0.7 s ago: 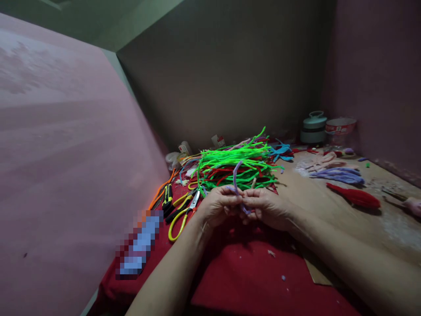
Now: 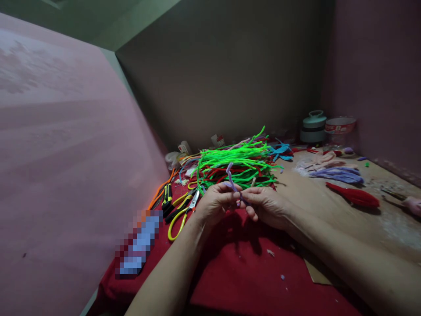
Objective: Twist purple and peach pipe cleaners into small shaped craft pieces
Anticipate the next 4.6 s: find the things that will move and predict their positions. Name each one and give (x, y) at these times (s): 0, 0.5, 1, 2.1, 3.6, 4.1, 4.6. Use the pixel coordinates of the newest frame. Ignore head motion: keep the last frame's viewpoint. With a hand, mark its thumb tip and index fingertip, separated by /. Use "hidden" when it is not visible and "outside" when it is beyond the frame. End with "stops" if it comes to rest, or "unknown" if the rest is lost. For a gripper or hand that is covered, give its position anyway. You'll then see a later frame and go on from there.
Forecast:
left hand: (241, 195)/(239, 190) (241, 192)/(241, 190) (236, 187)/(236, 187) (237, 186)/(233, 179) (239, 190)/(241, 190) (242, 191)/(238, 193) (240, 191)/(242, 188)

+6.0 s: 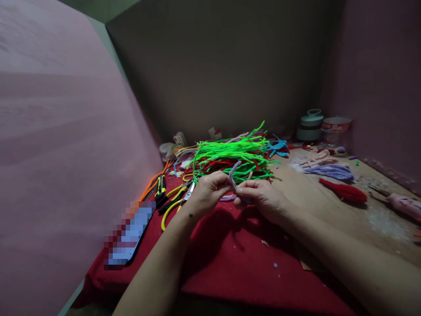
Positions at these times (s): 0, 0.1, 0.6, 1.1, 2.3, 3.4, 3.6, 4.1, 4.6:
left hand: (235, 187)/(236, 191) (235, 187)/(235, 191) (234, 188)/(235, 190) (236, 180)/(237, 194) (237, 186)/(236, 190) (240, 183)/(240, 185) (238, 183)/(240, 182) (232, 178)/(233, 178) (229, 172)/(229, 169)
right hand: (236, 191)/(238, 197) (236, 192)/(239, 196) (236, 188)/(238, 196) (243, 183)/(242, 191) (238, 190)/(242, 199) stops

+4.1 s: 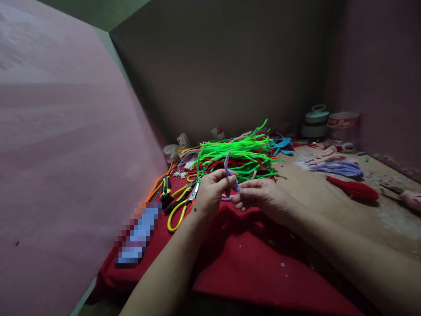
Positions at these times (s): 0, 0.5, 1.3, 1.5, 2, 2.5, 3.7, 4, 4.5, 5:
purple pipe cleaner: (234, 180) (234, 177) (236, 174) (238, 182) (242, 184) (241, 179) (233, 175) (234, 175) (233, 175) (236, 177)
left hand: (236, 178)/(236, 177) (232, 172)/(233, 168) (241, 181)/(238, 179) (242, 181)/(236, 180) (242, 181)/(241, 181) (246, 181)/(243, 175) (240, 175)/(237, 177) (239, 175)/(235, 177) (237, 173)/(234, 177) (241, 182)/(241, 181)
right hand: (239, 192)/(236, 193) (240, 190)/(240, 191) (241, 187)/(241, 190) (243, 183)/(244, 185) (250, 174)/(253, 174) (247, 177)/(247, 179) (243, 186)/(244, 190) (243, 186)/(248, 189) (243, 189)/(242, 181) (241, 188)/(244, 192)

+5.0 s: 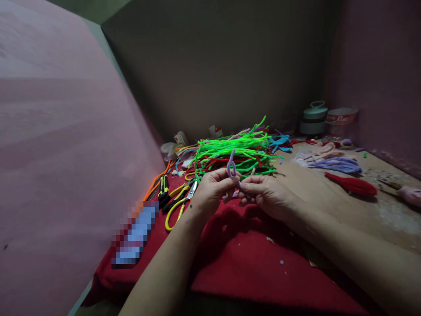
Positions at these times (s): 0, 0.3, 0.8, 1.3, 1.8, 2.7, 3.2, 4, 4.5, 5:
purple pipe cleaner: (234, 175) (236, 177) (238, 175) (238, 178) (236, 178) (236, 180) (236, 180) (240, 175) (237, 185) (242, 181)
left hand: (240, 179)/(239, 179) (241, 180)/(241, 181) (242, 183)/(243, 180) (238, 184)/(242, 185) (237, 182)/(241, 181) (239, 188)/(242, 187) (237, 186)/(239, 190) (238, 177)/(242, 185) (240, 186)/(243, 186) (244, 185)/(239, 189)

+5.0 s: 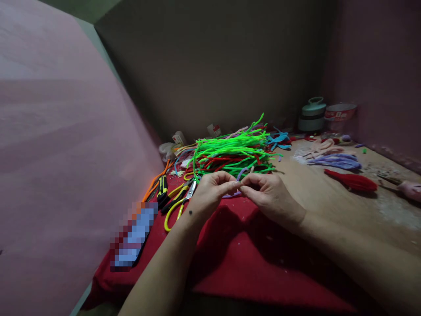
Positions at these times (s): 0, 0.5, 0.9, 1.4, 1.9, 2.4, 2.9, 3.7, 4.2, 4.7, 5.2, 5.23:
purple pipe cleaner: (240, 180) (240, 181) (236, 182) (235, 187) (234, 184) (235, 187) (238, 191) (237, 181) (238, 179) (239, 182) (240, 192) (239, 192)
left hand: (242, 184)/(237, 187) (234, 181)/(238, 180) (233, 183)/(234, 187) (231, 183)/(230, 189) (233, 179)/(232, 183) (232, 182)/(234, 182) (237, 187)/(238, 190) (230, 181)/(232, 184) (237, 179)/(235, 183) (242, 179)/(239, 182) (238, 181)/(239, 185) (238, 181)/(238, 185)
right hand: (242, 187)/(241, 195) (240, 184)/(244, 189) (241, 185)/(240, 184) (236, 191)/(238, 199) (239, 189)/(231, 177) (235, 187)/(235, 193) (236, 197)/(238, 202) (237, 187)/(242, 192) (236, 183)/(241, 189) (236, 181)/(240, 188) (236, 188)/(238, 198) (236, 186)/(238, 198)

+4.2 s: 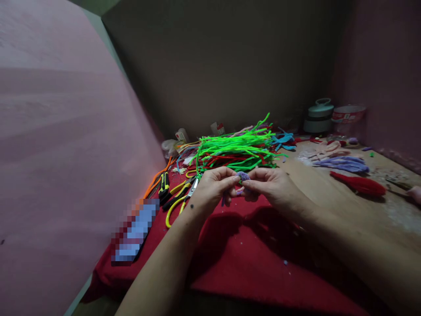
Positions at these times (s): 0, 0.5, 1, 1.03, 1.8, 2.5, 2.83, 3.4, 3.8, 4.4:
purple pipe cleaner: (243, 178) (244, 181) (244, 191) (244, 191) (243, 192) (243, 189) (241, 189) (240, 197) (247, 178) (249, 176)
left hand: (243, 178)/(240, 182) (247, 178)/(244, 181) (243, 180)/(243, 184) (243, 180)/(243, 184) (240, 181)/(241, 185) (245, 180)/(241, 189) (245, 179)/(237, 188) (244, 182)/(239, 189) (241, 180)/(240, 178) (243, 185)/(249, 174)
right hand: (242, 182)/(246, 188) (241, 180)/(245, 187) (241, 187)/(242, 197) (241, 185)/(242, 197) (241, 190)/(239, 193) (239, 194)/(241, 198) (237, 195)/(240, 197) (237, 194)/(239, 199) (244, 180)/(244, 182) (247, 180)/(248, 180)

